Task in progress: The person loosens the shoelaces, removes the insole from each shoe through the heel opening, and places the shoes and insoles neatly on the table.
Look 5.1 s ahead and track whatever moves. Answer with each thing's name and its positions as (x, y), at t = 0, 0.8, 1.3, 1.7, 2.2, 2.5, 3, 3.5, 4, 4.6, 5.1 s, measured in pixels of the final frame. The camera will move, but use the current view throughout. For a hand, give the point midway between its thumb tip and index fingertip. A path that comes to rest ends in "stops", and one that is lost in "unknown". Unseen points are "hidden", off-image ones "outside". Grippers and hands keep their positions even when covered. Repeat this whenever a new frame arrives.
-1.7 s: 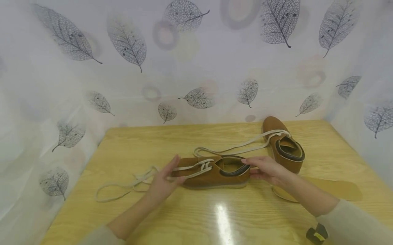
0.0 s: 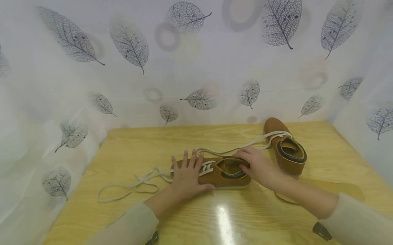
right hand: (237, 162) (234, 170) (233, 170) (232, 170) (230, 167) (229, 165) (232, 165) (236, 159) (233, 160) (241, 156) (245, 151)

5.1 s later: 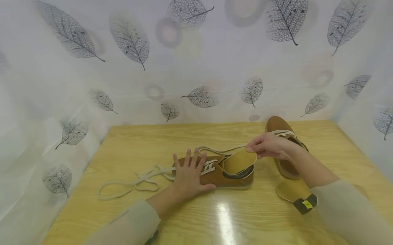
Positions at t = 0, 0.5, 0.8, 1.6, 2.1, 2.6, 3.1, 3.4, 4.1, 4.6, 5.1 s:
tan insole: (238, 163) (238, 163) (239, 162) (242, 164) (248, 162) (257, 161) (262, 163) (278, 166) (319, 201) (335, 228) (350, 230)
right hand: (247, 150) (248, 164) (253, 162) (252, 163) (264, 163) (276, 160) (263, 164) (289, 167) (339, 213) outside outside

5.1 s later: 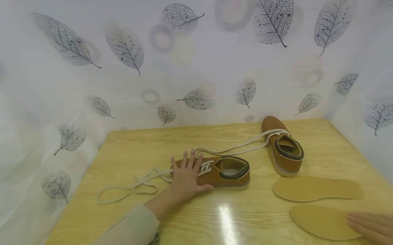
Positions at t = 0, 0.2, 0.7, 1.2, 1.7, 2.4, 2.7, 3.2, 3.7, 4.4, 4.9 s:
brown lace-up shoe: (211, 174) (211, 174) (211, 174) (211, 174) (211, 174) (211, 174) (211, 174) (211, 174) (210, 173) (212, 167) (218, 161)
tan insole: (343, 225) (340, 224) (335, 225) (325, 223) stops
right hand: (355, 241) (357, 242) (347, 241) (329, 218) (295, 191) (269, 162) (255, 154) (234, 156) (232, 159) (234, 159) (237, 159)

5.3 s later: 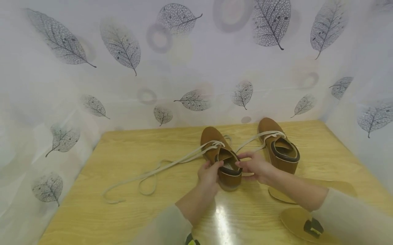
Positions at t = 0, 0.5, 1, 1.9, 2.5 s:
brown lace-up shoe: (220, 157) (225, 154) (229, 150) (236, 148) (243, 148)
left hand: (216, 162) (219, 157) (223, 153) (231, 150) (238, 149)
right hand: (236, 161) (240, 159) (243, 154) (251, 151) (258, 151)

